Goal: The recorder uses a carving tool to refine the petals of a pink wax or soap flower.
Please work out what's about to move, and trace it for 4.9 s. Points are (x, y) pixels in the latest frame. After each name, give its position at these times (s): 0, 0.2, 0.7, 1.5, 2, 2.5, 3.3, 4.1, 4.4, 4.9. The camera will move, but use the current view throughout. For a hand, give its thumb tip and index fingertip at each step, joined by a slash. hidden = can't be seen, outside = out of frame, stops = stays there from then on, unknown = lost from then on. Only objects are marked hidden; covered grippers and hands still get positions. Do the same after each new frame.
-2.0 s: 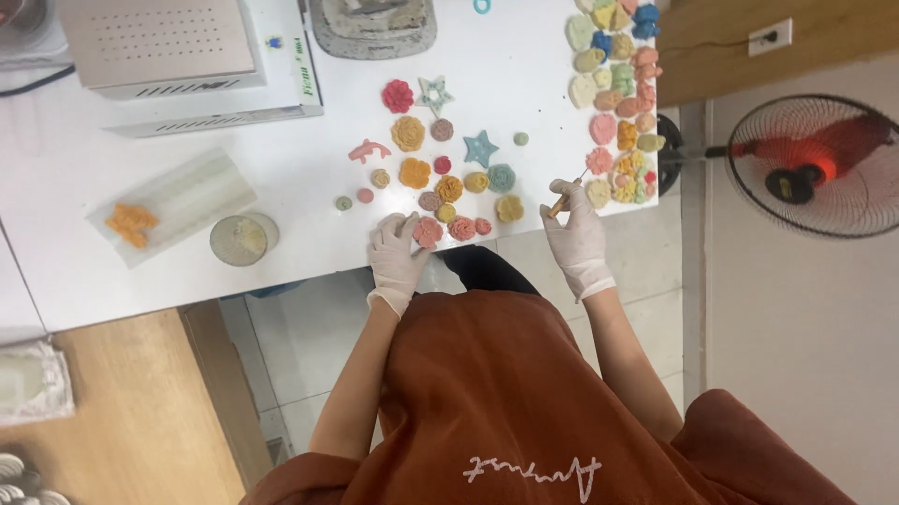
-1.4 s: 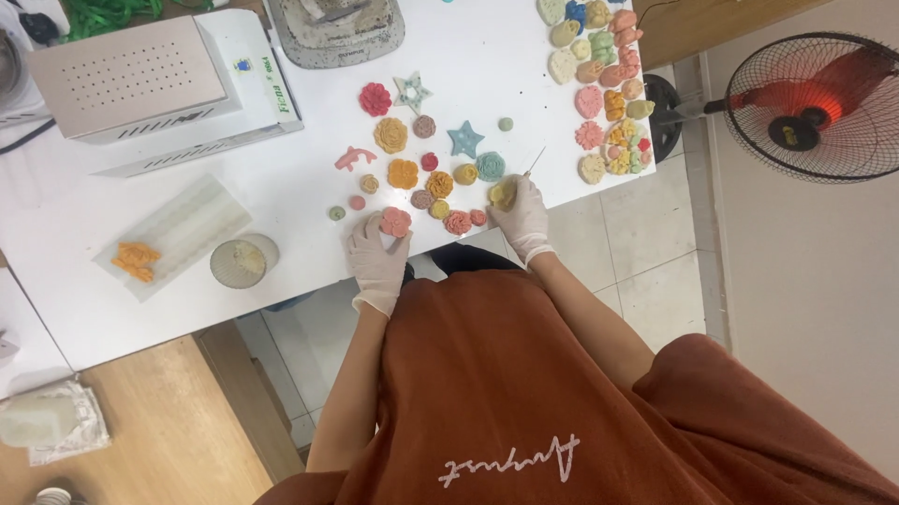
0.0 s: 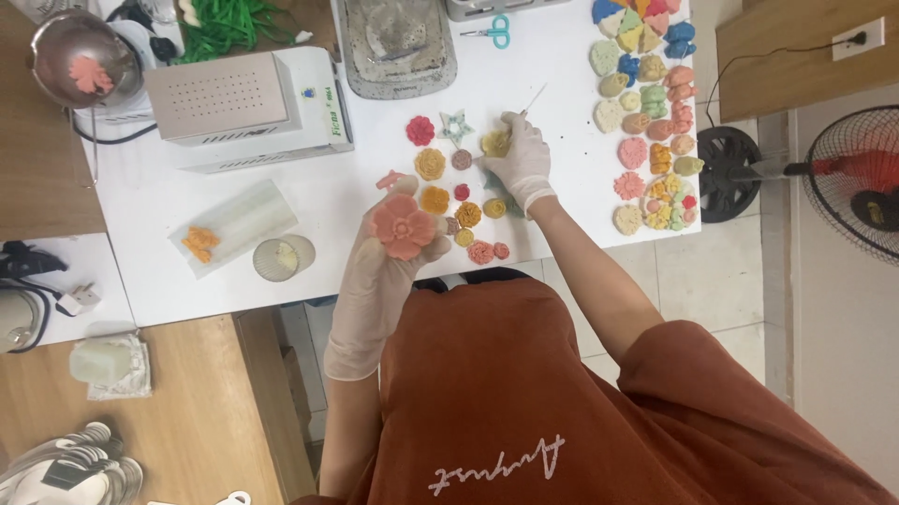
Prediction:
large pink wax flower: (403, 227) (401, 205) (466, 199) (481, 243) (491, 247) (496, 251) (500, 253) stops
wooden-handled carving tool: (520, 118) (529, 134) (715, 357) (621, 370) (619, 373) (629, 391) (625, 384) (615, 375) stops
pale yellow wax flower: (494, 143) (501, 162) stops
left hand: (371, 239)/(410, 185) (352, 200)/(424, 150) (416, 143)/(511, 147) (437, 181)/(521, 197) (437, 189)/(526, 212) (447, 194)/(528, 210) (453, 195)/(533, 212) (479, 207)/(525, 221) (477, 204)/(525, 217) (454, 201)/(535, 218)
right hand: (481, 161)/(504, 119) (514, 135)/(513, 123) (713, 361)/(687, 306) (599, 376)/(567, 327) (583, 378)/(570, 331) (556, 362)/(569, 350) (577, 337)/(589, 350) (555, 351)/(564, 342) (559, 371)/(560, 340) (564, 362)/(561, 336)

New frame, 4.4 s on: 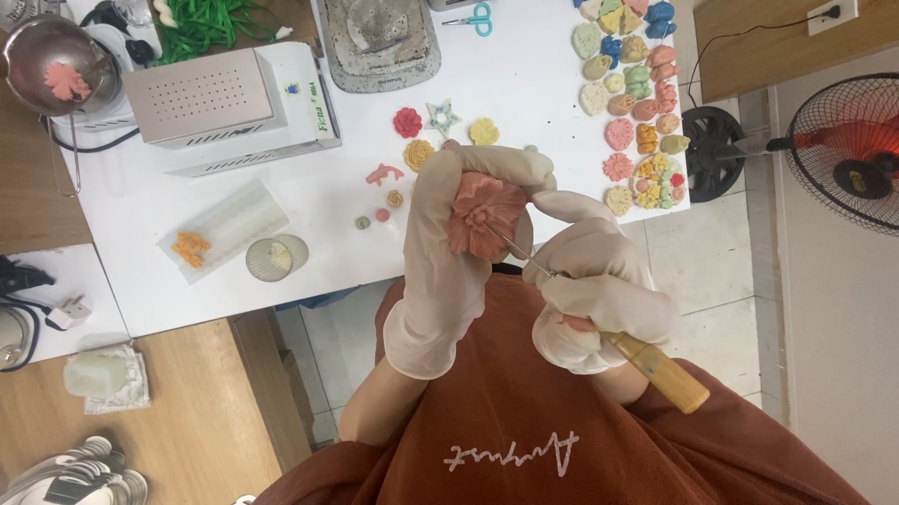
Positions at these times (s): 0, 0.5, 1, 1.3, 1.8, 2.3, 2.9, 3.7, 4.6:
large pink wax flower: (485, 216) (488, 217) (490, 215) (490, 215) (487, 214) (481, 207) (476, 207) (447, 269) (316, 347)
wooden-handled carving tool: (604, 327) (604, 326) (605, 322) (604, 321) (599, 313) (583, 293) (589, 271) (541, 196) (389, 270)
left hand: (460, 171)/(509, 182) (436, 168)/(519, 181) (441, 165)/(518, 180) (448, 165)/(515, 186) (467, 176)/(511, 183) (468, 170)/(509, 175) (441, 159)/(502, 168) (408, 252)/(447, 239) (287, 324)/(319, 314)
right hand: (549, 326)/(550, 300) (554, 316)/(550, 296) (557, 327)/(549, 300) (549, 326)/(545, 296) (541, 314)/(537, 290) (540, 298)/(528, 276) (567, 292)/(546, 259) (541, 191)/(523, 196) (398, 249)/(377, 261)

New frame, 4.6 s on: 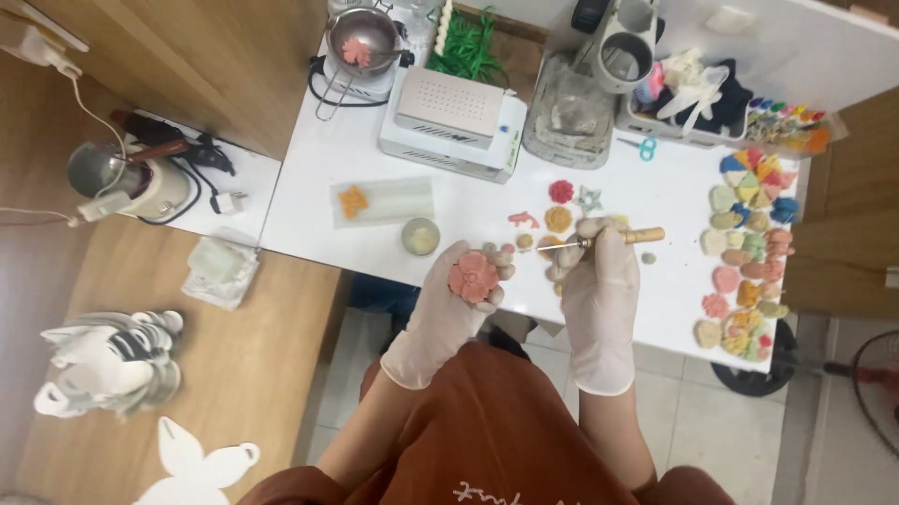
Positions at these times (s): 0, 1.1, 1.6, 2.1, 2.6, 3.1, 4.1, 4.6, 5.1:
large pink wax flower: (473, 278) (340, 236) (361, 249) (331, 272) (331, 221) (413, 145) (445, 165) (438, 162) (430, 140)
wooden-handled carving tool: (593, 241) (499, 137) (411, 91) (382, 94) (403, 74) (475, 119) (519, 160) (537, 163) (559, 156)
steel melting pot with wire handle: (362, 41) (362, 41) (362, 41) (389, 21) (391, 10) (447, 19) (503, 76) (494, 73) (494, 73)
left hand: (464, 249)/(493, 254) (323, 212)/(355, 213) (342, 229)/(372, 226) (352, 274)/(336, 256) (312, 199)/(342, 201) (399, 118)/(415, 121) (437, 139)/(451, 146) (428, 140)/(447, 147) (415, 115)/(441, 122)
right hand: (613, 229)/(587, 231) (506, 126)/(487, 130) (384, 107)/(397, 72) (378, 93)/(379, 72) (387, 85)/(392, 55) (451, 122)/(464, 102) (488, 161)/(508, 151) (543, 155)/(531, 156) (551, 143)/(549, 141)

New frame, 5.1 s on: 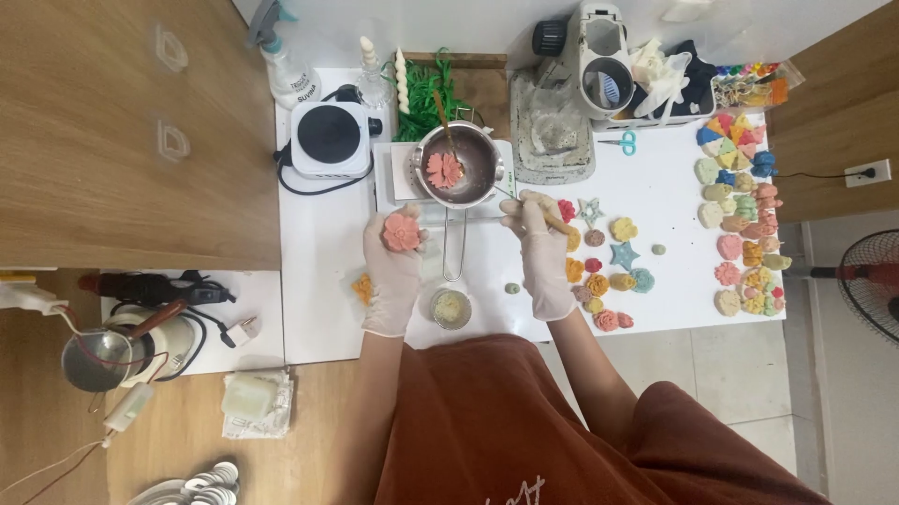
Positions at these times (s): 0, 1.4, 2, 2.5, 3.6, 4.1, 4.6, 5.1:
large pink wax flower: (402, 231) (437, 186) (443, 184) (444, 185) (442, 181) (439, 179) (433, 177) (439, 184)
wooden-handled carving tool: (538, 212) (493, 200) (484, 211) (481, 211) (501, 201) (512, 192) (508, 190) (500, 209)
left hand: (378, 214)/(406, 210) (417, 156)/(446, 157) (422, 156)/(451, 158) (425, 159)/(452, 165) (422, 151)/(457, 159) (421, 153)/(449, 160) (413, 151)/(442, 157) (422, 153)/(456, 165)
right hand: (526, 202)/(522, 198) (484, 191)/(474, 200) (468, 204)/(464, 207) (463, 205)/(460, 205) (487, 194)/(480, 192) (512, 180)/(501, 183) (504, 180)/(497, 180) (487, 204)/(485, 204)

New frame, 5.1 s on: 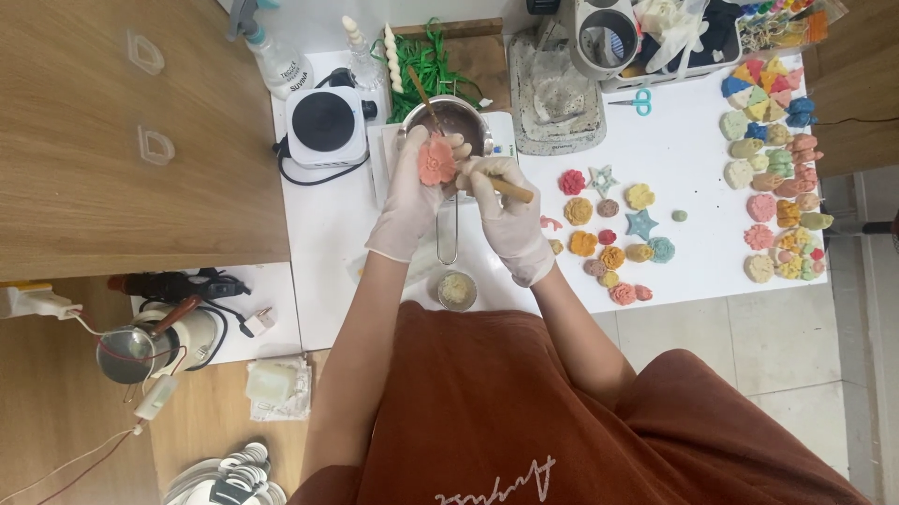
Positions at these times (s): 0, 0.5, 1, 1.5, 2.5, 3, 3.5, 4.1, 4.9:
large pink wax flower: (437, 160) (441, 165) (445, 166) (443, 166) (438, 149) (449, 147) stops
wooden-handled carving tool: (493, 181) (484, 185) (480, 183) (476, 180) (474, 185) (483, 187) (481, 184) stops
left hand: (416, 128)/(454, 139) (422, 129)/(448, 136) (425, 130)/(450, 137) (427, 134)/(448, 139) (423, 117)/(435, 125) (445, 117)/(452, 128) stops
right hand: (479, 176)/(477, 177) (468, 181)/(466, 182) (462, 181)/(461, 177) (457, 178)/(458, 174) (470, 191)/(484, 176) (480, 188)/(494, 197) (474, 184)/(495, 199) (469, 182)/(490, 195) (463, 185)/(483, 187)

